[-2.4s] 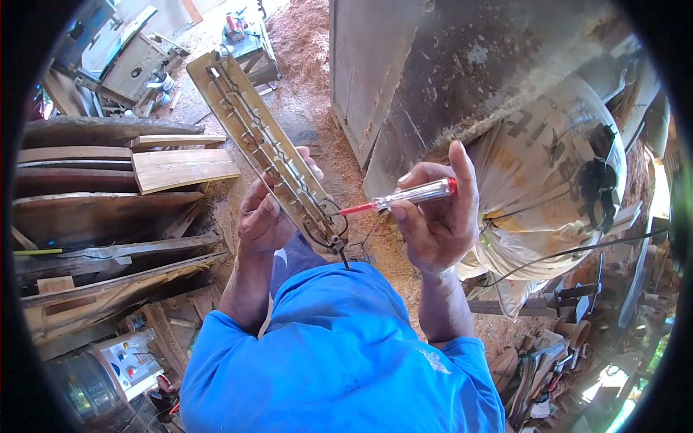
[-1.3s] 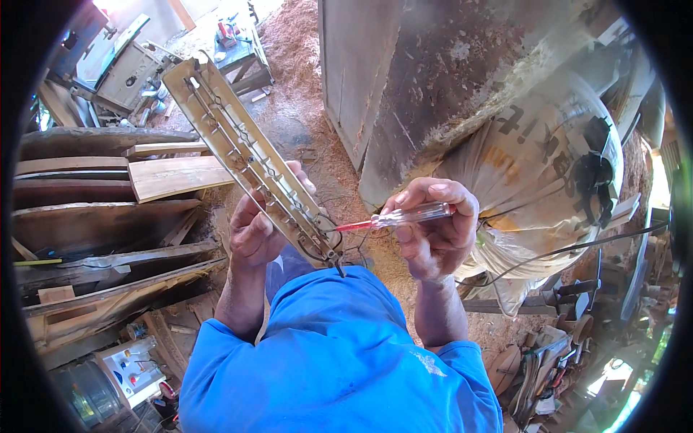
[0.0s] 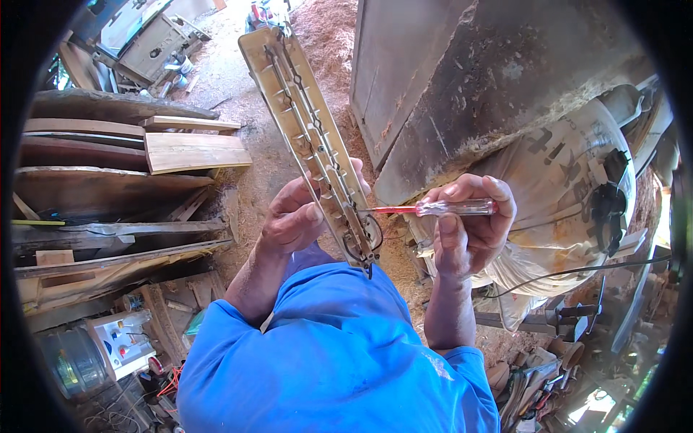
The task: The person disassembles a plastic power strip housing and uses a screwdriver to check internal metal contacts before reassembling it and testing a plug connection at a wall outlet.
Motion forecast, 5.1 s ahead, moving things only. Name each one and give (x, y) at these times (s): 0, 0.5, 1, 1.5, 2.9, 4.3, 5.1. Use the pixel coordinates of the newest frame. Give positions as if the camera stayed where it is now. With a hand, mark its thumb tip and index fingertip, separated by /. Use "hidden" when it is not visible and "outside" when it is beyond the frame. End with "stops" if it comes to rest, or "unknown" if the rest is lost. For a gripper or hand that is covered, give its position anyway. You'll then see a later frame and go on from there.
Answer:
opened beige power strip: (311, 146) (287, 150) (270, 146) (292, 141) (298, 147) (329, 152) (272, 147)
red and clear tester screwdriver: (435, 208) (435, 210) (440, 219) (444, 226) (412, 236) (450, 238) (423, 256)
left hand: (310, 212)/(345, 169) (285, 210)/(314, 161) (265, 183)/(291, 132) (275, 183)/(315, 143) (284, 206)/(325, 160) (312, 210)/(350, 164) (274, 196)/(291, 131)
right hand: (447, 221)/(490, 177) (460, 223)/(497, 179) (359, 240)/(364, 230) (449, 224)/(449, 184) (416, 245)/(483, 198) (450, 249)/(509, 184) (415, 258)/(449, 232)

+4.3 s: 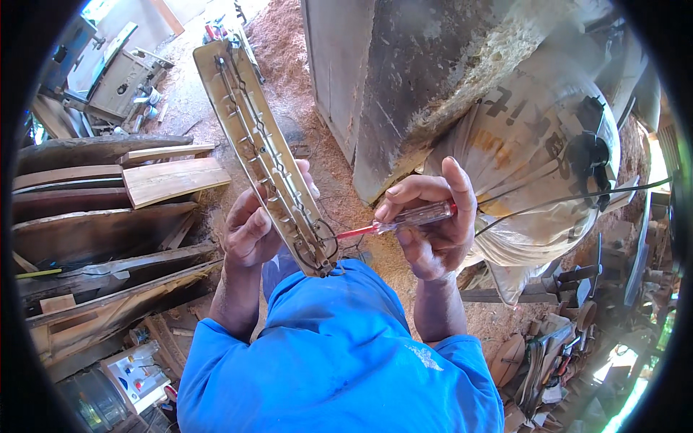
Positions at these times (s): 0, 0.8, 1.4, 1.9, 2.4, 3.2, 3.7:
opened beige power strip: (265, 158) (212, 166) (217, 164) (227, 168) (224, 163) (212, 162) (228, 160)
red and clear tester screwdriver: (396, 222) (377, 245) (417, 220) (379, 210) (378, 215) (349, 250) (350, 250)
left hand: (257, 217)/(290, 166) (220, 210)/(229, 146) (229, 221)/(244, 157) (239, 223)/(259, 162) (237, 222)/(259, 160) (227, 211)/(236, 145) (217, 193)/(245, 140)
right hand: (400, 234)/(454, 151) (374, 248)/(398, 215) (435, 232)/(498, 182) (398, 214)/(447, 139) (391, 224)/(453, 147) (324, 249)/(331, 240) (319, 255)/(326, 239)

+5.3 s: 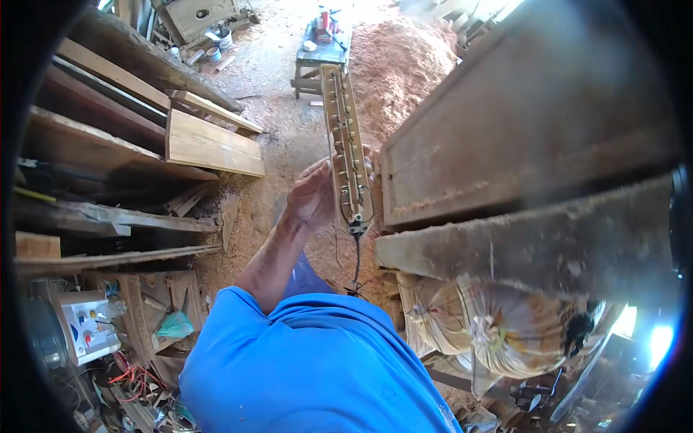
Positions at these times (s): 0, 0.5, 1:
opened beige power strip: (348, 148) (284, 30) (260, 33)
white electrical plug: hidden (444, 157) (337, 50)
left hand: (324, 166)/(364, 154) (263, 34)/(296, 35) (252, 34)/(266, 33)
right hand: (625, 363)/(629, 364) (439, 167)/(450, 176) (334, 53)/(341, 56)

